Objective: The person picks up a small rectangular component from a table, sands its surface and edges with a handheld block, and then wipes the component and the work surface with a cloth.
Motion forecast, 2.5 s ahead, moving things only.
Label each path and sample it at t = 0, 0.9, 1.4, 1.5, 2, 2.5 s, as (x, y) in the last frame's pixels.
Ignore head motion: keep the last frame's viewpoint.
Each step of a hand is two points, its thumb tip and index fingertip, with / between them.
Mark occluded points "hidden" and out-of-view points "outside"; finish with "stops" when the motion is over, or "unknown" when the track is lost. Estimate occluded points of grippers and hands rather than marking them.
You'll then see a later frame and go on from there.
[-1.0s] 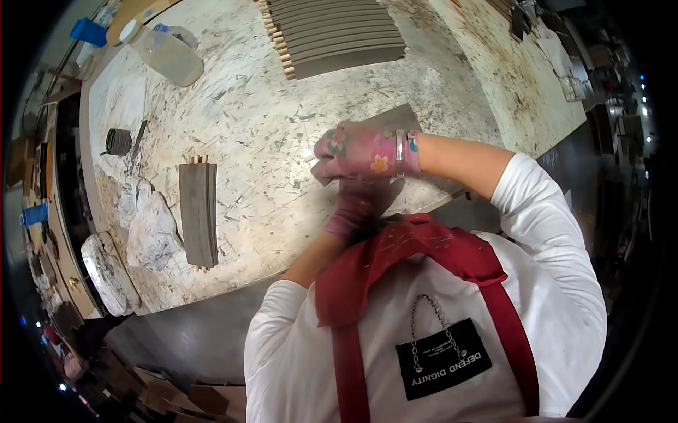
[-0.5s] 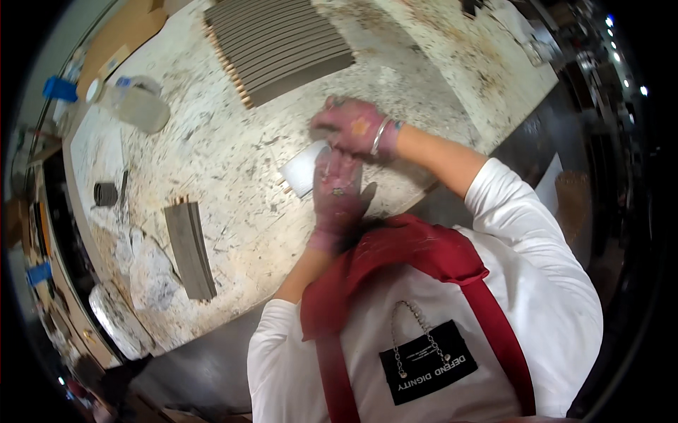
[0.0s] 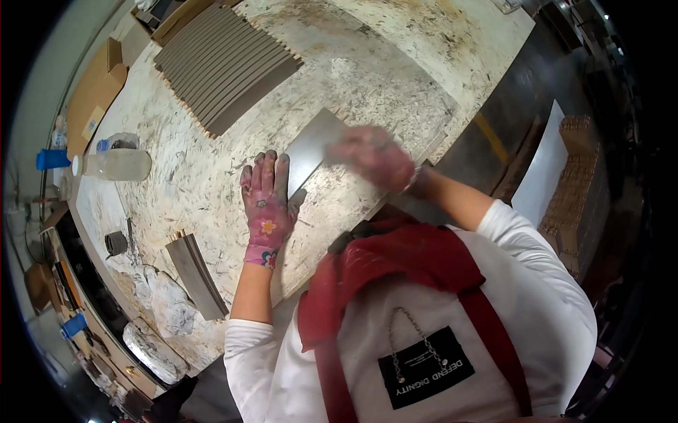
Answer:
gray sanding block: (339, 154) (401, 116) (288, 119) (294, 121) (296, 119) (292, 102)
left hand: (296, 191)/(283, 158) (270, 150)/(273, 139) (232, 203)/(234, 192) (226, 212)/(227, 203) (181, 275)/(190, 244) (278, 381)/(275, 357)
right hand: (345, 165)/(333, 151) (399, 127)/(400, 103) (290, 132)/(286, 106) (290, 133)/(287, 109) (297, 127)/(295, 104) (296, 103)/(288, 92)

